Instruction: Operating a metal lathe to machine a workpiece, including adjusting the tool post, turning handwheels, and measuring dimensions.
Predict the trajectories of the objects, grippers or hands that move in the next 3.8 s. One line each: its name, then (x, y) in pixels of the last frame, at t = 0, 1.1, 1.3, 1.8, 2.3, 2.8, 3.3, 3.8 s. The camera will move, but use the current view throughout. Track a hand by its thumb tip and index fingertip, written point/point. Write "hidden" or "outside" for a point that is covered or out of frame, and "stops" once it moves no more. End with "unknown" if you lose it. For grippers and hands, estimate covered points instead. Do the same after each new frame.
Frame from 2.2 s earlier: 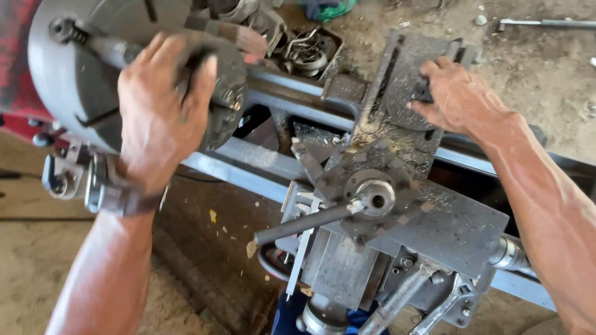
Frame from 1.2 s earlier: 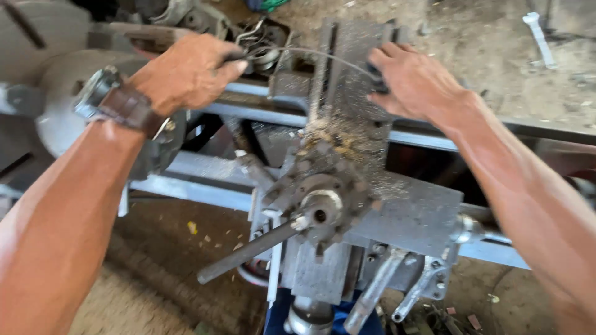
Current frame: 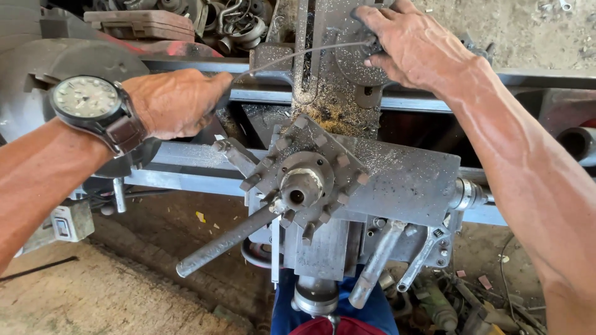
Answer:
bent wire pointer on round metal base: (363, 50) (376, 87) (378, 87) (374, 90) (370, 93) (362, 92) stops
left hand: (214, 113)/(209, 107) (213, 94)/(218, 87) (222, 94)/(230, 94) (206, 92)/(206, 86) (205, 88)/(208, 81) (197, 94)/(199, 89) (204, 99)/(210, 104) (203, 86)/(203, 72)
right hand: (372, 64)/(363, 10) (377, 103)/(382, 54) (379, 99)/(380, 60) (378, 102)/(377, 56) (374, 104)/(375, 61) (363, 105)/(369, 51) (365, 98)/(373, 57) (364, 106)/(373, 52)

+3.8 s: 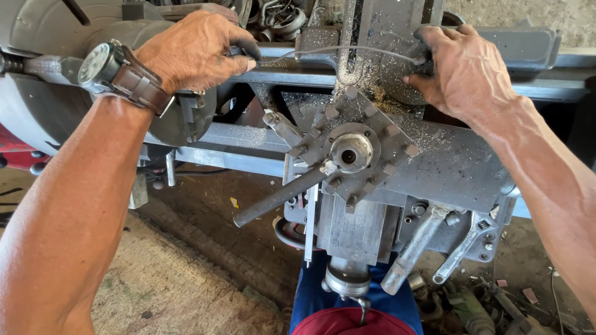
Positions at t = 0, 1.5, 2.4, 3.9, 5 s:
bent wire pointer on round metal base: (412, 67) (414, 67) (415, 65) (419, 60) (446, 49)
carriage handwheel with red hub: (292, 233) (292, 233) (292, 233) (292, 233) (311, 224)
lathe carriage with square tool post: (352, 149) (352, 149) (352, 149) (352, 149) (406, 118)
cross-slide crank with silver dial: (347, 280) (347, 280) (347, 280) (347, 280) (361, 275)
left hand: (255, 60)/(255, 48) (255, 66)/(257, 51) (234, 51)/(232, 27) (237, 64)/(227, 55) (318, 235)/(304, 236)
right hand: (410, 85)/(424, 28) (411, 82)/(430, 32) (413, 86)/(437, 25) (413, 80)/(444, 43) (359, 313)/(380, 294)

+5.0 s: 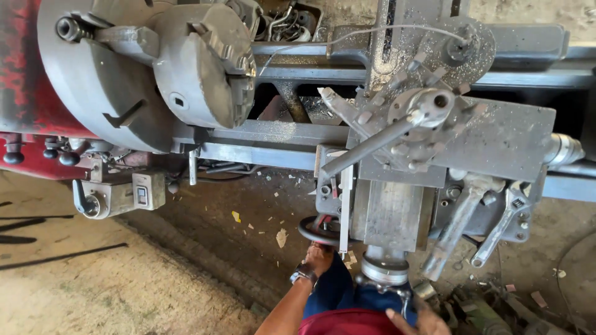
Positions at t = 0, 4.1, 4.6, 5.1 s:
round steel lathe chuck assembly: (149, 70) (149, 70) (149, 70) (164, 68)
left hand: (333, 240)/(318, 242) (38, 150)/(41, 150) (43, 143)/(27, 164) outside
right hand: (389, 311)/(407, 292) (389, 317)/(399, 307) (383, 309)/(388, 296) (388, 300)/(397, 295)

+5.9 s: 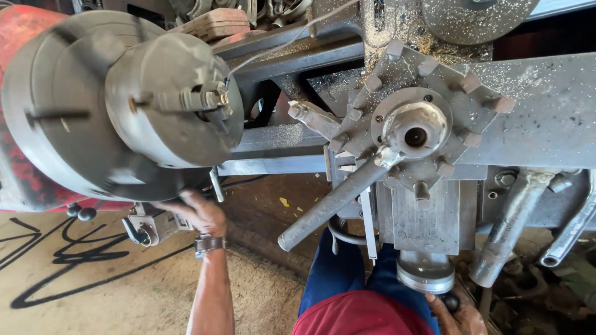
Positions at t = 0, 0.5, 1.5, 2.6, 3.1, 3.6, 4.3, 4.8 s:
left hand: (177, 199)/(140, 207) (341, 223)/(344, 229) unknown
right hand: (431, 291)/(446, 272) (430, 290)/(443, 272) (428, 293)/(441, 270) (428, 291)/(441, 276) (428, 292)/(442, 278) (428, 292)/(436, 287) (427, 298)/(440, 288) (433, 320)/(467, 322)

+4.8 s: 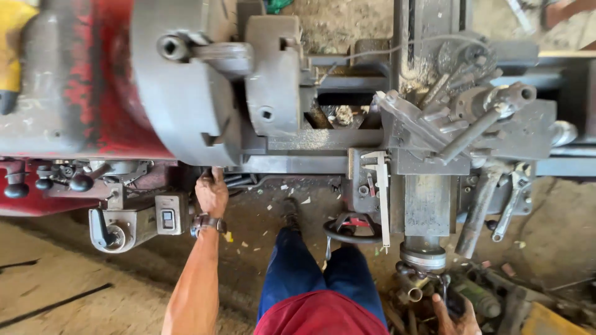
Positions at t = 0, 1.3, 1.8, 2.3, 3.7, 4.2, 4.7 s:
T-handle steel chuck key: hidden (202, 172) (173, 202) (129, 248) outside outside outside
left hand: (216, 167)/(218, 177) (199, 163)/(206, 179) unknown
right hand: (432, 295)/(450, 296) (312, 129)/(316, 131) (261, 140)/(262, 148) (206, 163)/(218, 174) outside outside outside

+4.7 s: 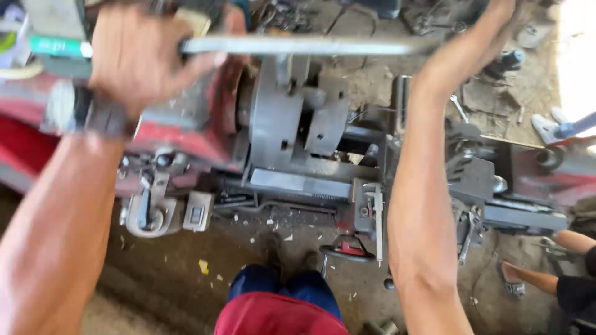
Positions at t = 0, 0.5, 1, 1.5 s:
T-handle steel chuck key: (287, 47) (266, 218) (253, 19) (273, 21)
left hand: (221, 77)/(178, 75) (185, 227)/(175, 223) (212, 78)/(180, 71) (243, 85)/(210, 85)
right hand: (514, 14)/outside (395, 78)/(402, 85) (277, 125)/(301, 128) (246, 36)/outside

